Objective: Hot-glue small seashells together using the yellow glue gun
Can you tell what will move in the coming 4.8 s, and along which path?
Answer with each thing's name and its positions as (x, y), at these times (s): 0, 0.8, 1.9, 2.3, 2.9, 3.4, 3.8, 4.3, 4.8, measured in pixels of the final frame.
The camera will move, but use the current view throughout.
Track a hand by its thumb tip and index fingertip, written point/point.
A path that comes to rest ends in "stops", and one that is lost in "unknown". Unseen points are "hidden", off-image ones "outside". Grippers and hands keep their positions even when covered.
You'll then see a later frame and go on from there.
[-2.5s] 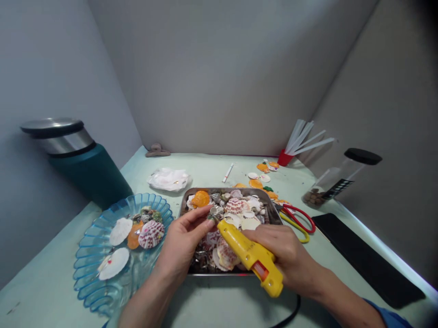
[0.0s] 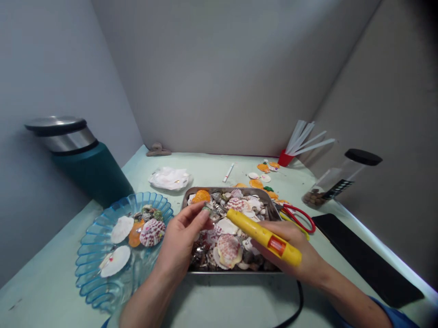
yellow hot glue gun: (264, 237) (267, 214) (267, 212) (258, 235) (256, 235) (257, 229) (258, 228) (255, 233) (253, 235)
left hand: (208, 211)/(206, 204) (209, 211)/(206, 203) (212, 215)/(207, 204) (211, 215)/(208, 202) (214, 218)/(211, 204) stops
right hand: (255, 246)/(257, 250) (283, 222)/(273, 220) (258, 227)/(252, 221) (249, 246)/(254, 250) (248, 248)/(253, 252) (250, 246)/(241, 241) (249, 245)/(243, 241) (246, 245)/(251, 250) (246, 246)/(252, 253)

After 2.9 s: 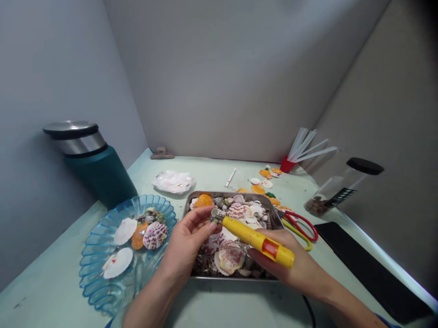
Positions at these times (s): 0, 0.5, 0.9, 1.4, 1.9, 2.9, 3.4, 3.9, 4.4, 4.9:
right hand: (250, 254)/(256, 258) (252, 252)/(244, 247) (252, 251)/(245, 247) (248, 251)/(253, 257) (248, 252)/(254, 259) (250, 258)/(249, 260) (252, 254)/(251, 257) (251, 257)/(252, 261) stops

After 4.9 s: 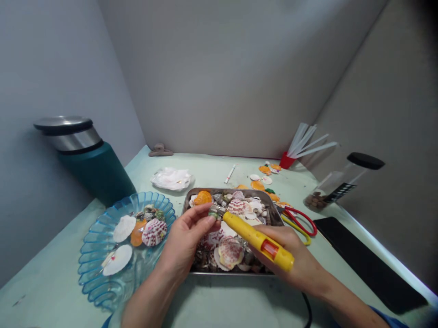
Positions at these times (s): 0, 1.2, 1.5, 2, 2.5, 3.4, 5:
yellow hot glue gun: (258, 241) (257, 237) (259, 239) (259, 237) (259, 237) (272, 220) (284, 209)
small gray-green seashell piece: (214, 211) (216, 212) (215, 212) (214, 212) (215, 212) hidden (109, 246)
right hand: (251, 247)/(254, 254) (251, 249)/(255, 254) (252, 251)/(258, 256) (253, 249)/(255, 253) (253, 249)/(255, 253) (255, 233)/(248, 218) (265, 220)/(261, 211)

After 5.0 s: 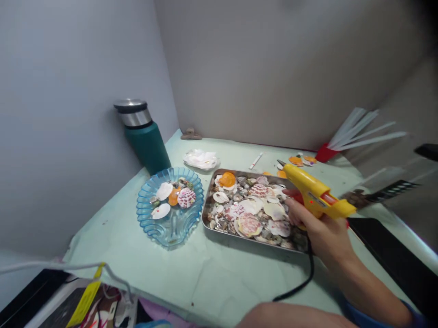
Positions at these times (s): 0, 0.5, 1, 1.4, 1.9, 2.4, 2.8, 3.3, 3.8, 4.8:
pink and cream scallop shell: (248, 224) (248, 224) (248, 224) (248, 224) (248, 224) (248, 224) (252, 223) (249, 224) (248, 215) (228, 182)

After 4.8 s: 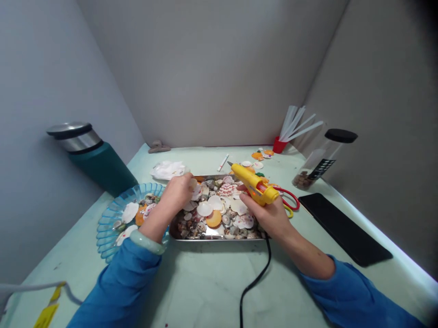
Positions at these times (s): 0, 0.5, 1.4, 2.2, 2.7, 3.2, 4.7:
yellow hot glue gun: (254, 185) (253, 184) (253, 185) (253, 185) (251, 185) (242, 183) (244, 188)
left hand: (191, 188)/(193, 183) (197, 188)/(204, 178) (212, 207)/(216, 206) (205, 207)/(208, 204) (204, 198)/(208, 196) (221, 209)/(220, 204) (220, 207)/(220, 207)
right hand: (243, 194)/(239, 188) (242, 194)/(239, 189) (242, 195)/(239, 190) (242, 195)/(239, 190) (240, 196)/(238, 191) (230, 197)/(228, 190) (227, 202)/(226, 193)

